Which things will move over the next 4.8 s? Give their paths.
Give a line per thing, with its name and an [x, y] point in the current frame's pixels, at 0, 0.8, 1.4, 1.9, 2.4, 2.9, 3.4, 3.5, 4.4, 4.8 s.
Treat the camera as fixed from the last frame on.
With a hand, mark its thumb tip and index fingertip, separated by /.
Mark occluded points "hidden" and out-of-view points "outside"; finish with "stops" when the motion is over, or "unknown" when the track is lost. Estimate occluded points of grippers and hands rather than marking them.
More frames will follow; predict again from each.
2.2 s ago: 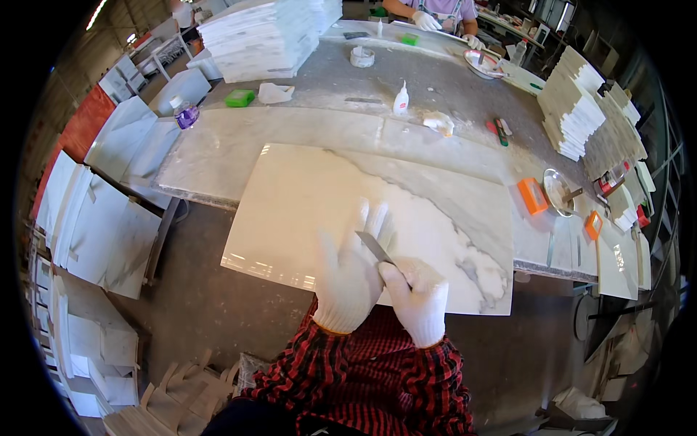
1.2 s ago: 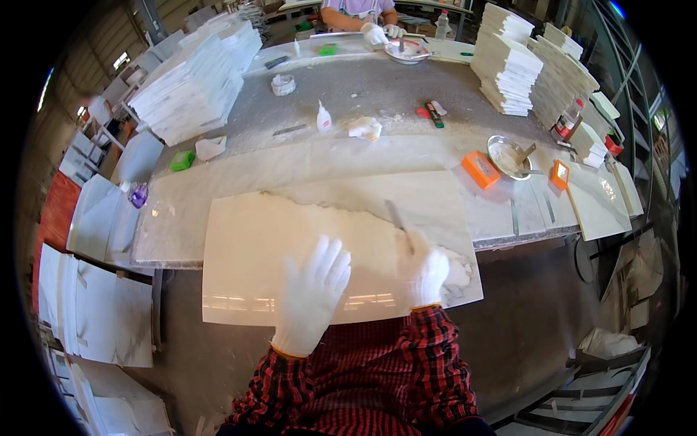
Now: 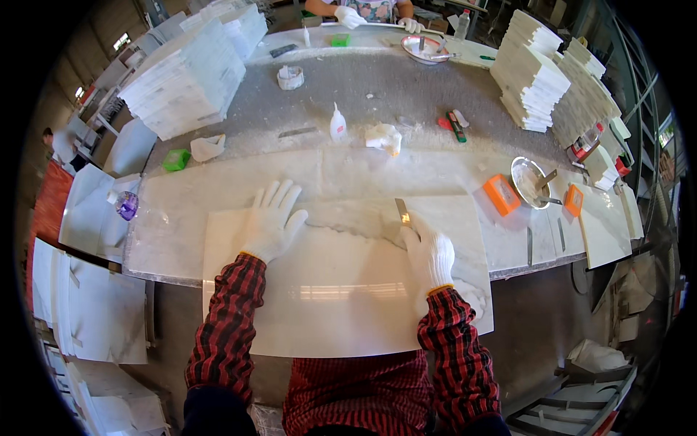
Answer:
thin metal scraper blade: [403, 213] [400, 210] [395, 208] [392, 207] [386, 203] [383, 204] [395, 211] [376, 197] [496, 277] [490, 280]
left hand: [301, 215]/[295, 189] [304, 214]/[297, 186] [302, 214]/[296, 188] [304, 215]/[296, 188] [306, 214]/[296, 188] [305, 215]/[297, 189] [306, 214]/[295, 189] [306, 213]/[299, 186] [462, 286]/[466, 258] [255, 205]/[238, 186]
right hand: [406, 229]/[409, 215] [400, 226]/[408, 214] [398, 228]/[399, 213] [394, 229]/[398, 215] [385, 216]/[388, 213] [385, 219]/[387, 213] [386, 225]/[392, 226] [374, 225]/[380, 219] [489, 292]/[501, 277] [484, 292]/[497, 280]

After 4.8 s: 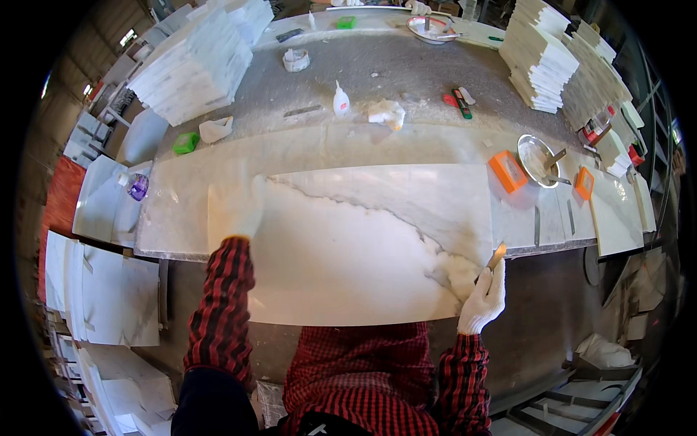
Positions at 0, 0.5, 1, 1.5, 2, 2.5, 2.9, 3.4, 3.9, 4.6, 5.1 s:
white marble tile with grey vein: [353, 240] [356, 238] [355, 231] [345, 229] [345, 236] [358, 220] [358, 231] [353, 234] [356, 224] [347, 236] [353, 222]
thin metal scraper blade: [495, 258] [493, 257] [501, 257] [496, 253] [498, 254] [532, 288] hidden hidden hidden hidden hidden
left hand: [260, 182]/[243, 164] [229, 222]/[210, 205] [418, 304]/[420, 282] [244, 232]/[237, 228] [213, 288]/[215, 280] [215, 280]/[227, 278] [211, 283]/[222, 279] [209, 288]/[219, 283] [213, 282]/[224, 277] stops
right hand: [489, 271]/[502, 259] [486, 271]/[500, 259] [491, 268]/[502, 256] [489, 265]/[500, 250] [490, 267]/[502, 255] [523, 297]/[532, 286] [559, 198]/[558, 187] [545, 167]/[545, 166] [446, 198]/[441, 166] [470, 266]/[490, 236] [456, 322]/[467, 313]

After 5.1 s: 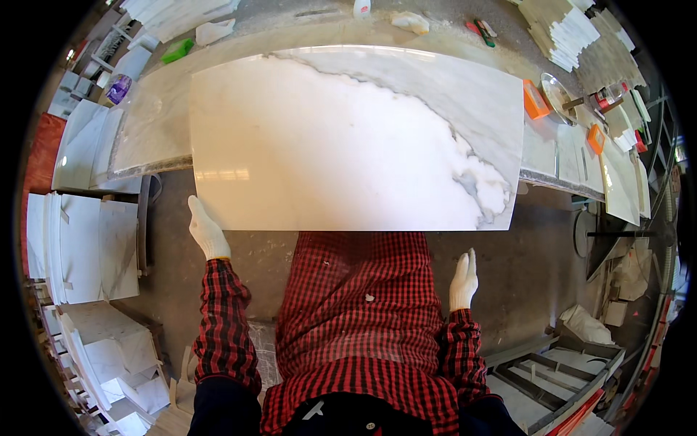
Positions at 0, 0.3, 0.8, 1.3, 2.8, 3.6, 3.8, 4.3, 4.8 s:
white marble tile with grey vein: [355, 136] [357, 131] [357, 131] [357, 130] outside [469, 160] [430, 163] [409, 158] [397, 161]
left hand: [191, 197]/[208, 195] [193, 200]/[204, 193] [235, 206]/[245, 197] [300, 204]/[327, 185] [203, 106]/[258, 67] [520, 52]/[483, 24] [468, 85]/[448, 75] [436, 95]/[422, 85] [409, 82]/[403, 52]
right hand: [464, 255]/[473, 248] [498, 239]/[482, 228] [506, 215]/[501, 202] [507, 217]/[499, 211] [633, 136]/[604, 127] [373, 253]/[356, 223] [363, 247]/[345, 229] [346, 233]/[329, 226] [345, 234]/[329, 227]

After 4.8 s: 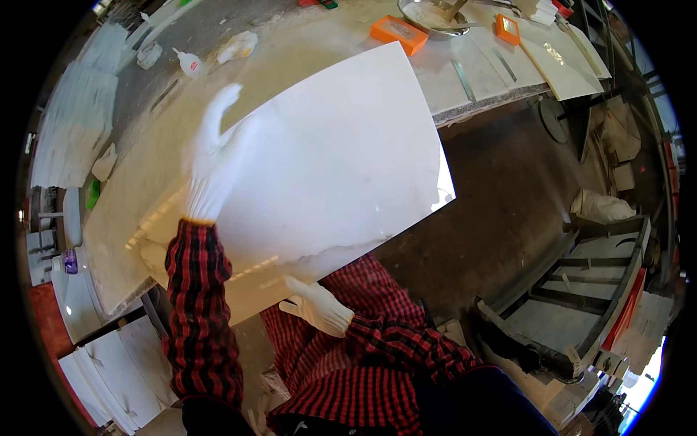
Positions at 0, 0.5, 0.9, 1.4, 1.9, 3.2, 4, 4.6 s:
white marble tile with grey vein: [303, 182] [305, 190] [295, 187] [291, 188] [290, 191] [299, 189] [280, 205] [281, 203]
left hand: [245, 125]/[229, 96] [196, 340]/[206, 328] [201, 325]/[211, 303] [205, 321]/[213, 300] [208, 317]/[214, 299] [213, 317]/[222, 301] [216, 319]/[224, 303] [211, 324]/[217, 305]
right hand: [288, 277]/[278, 272] [289, 278]/[280, 281] [335, 282]/[319, 283] [370, 226]/[381, 184] [448, 171]/[469, 153] [333, 210]/[330, 175] [384, 74]/[392, 32] [404, 75]/[409, 61]

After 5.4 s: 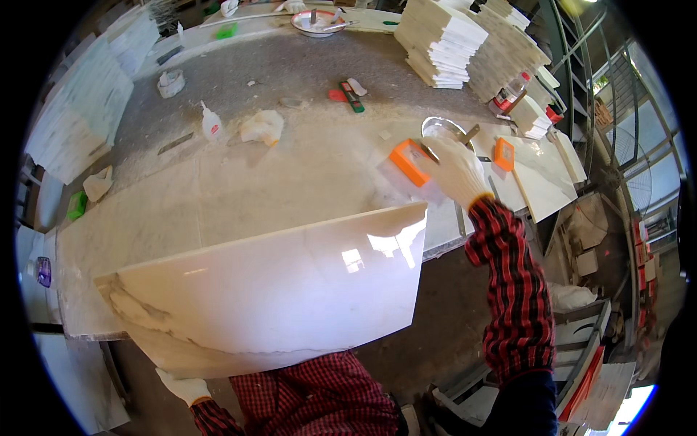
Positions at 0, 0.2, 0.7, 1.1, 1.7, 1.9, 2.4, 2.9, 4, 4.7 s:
white marble tile with grey vein: [272, 294] [275, 295] [276, 302] [277, 304] [275, 304] [278, 306] [276, 305] [277, 303] [267, 299] [248, 301]
large orange sanding block: [412, 162] [411, 161] [410, 161] [393, 155] [387, 197] [418, 190] [383, 201] [405, 152] [375, 159] [390, 168]
left hand: [158, 366]/[163, 351] [151, 366]/[153, 358] [112, 293]/[97, 287] [113, 287]/[98, 284] [112, 288]/[98, 286] [112, 287]/[98, 285] [111, 286]/[97, 284] [111, 284]/[96, 284] [117, 283]/[106, 279] [167, 366]/[158, 359]
right hand: [424, 164]/[428, 147] [419, 172]/[423, 150] [410, 166]/[417, 135] [401, 171]/[390, 140] [409, 215]/[384, 175] [424, 212]/[403, 175] [405, 218]/[381, 177] [417, 174]/[394, 130] [359, 170]/[365, 149] [145, 302]/[127, 265]

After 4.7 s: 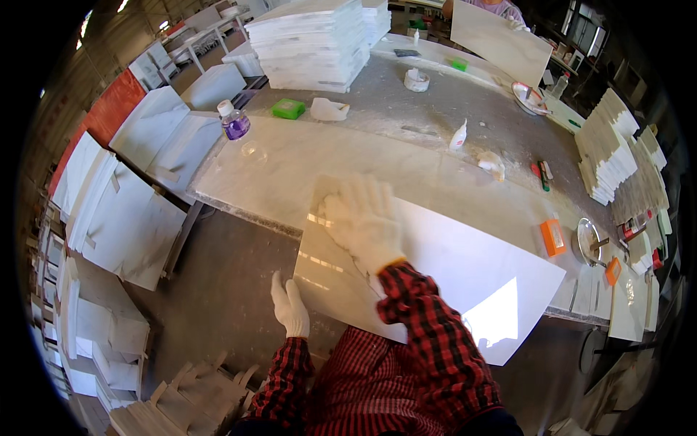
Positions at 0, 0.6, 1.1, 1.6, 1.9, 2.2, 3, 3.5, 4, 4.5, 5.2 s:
white marble tile with grey vein: [423, 272] [429, 279] [431, 283] [437, 289] [431, 279] [434, 280] [430, 283] [416, 282] [428, 284] [425, 282] [507, 247]
left hand: [289, 281]/[277, 272] [280, 288]/[290, 282] [294, 294]/[306, 286] [286, 297]/[300, 285] [295, 292]/[307, 284] [300, 290]/[313, 285] [297, 296]/[307, 293] [278, 291]/[286, 286] [289, 237]/[298, 236] [273, 239]/[284, 233] [400, 160]/[412, 168]
right hand: [339, 221]/[348, 184] [519, 302]/[547, 291] [512, 358]/[504, 353] [515, 375]/[505, 359] [506, 368]/[495, 355] [501, 365]/[495, 353] [429, 267]/[462, 237] [538, 305]/[558, 297] [530, 332]/[508, 332] [504, 322]/[506, 325] [562, 371]/[549, 355]

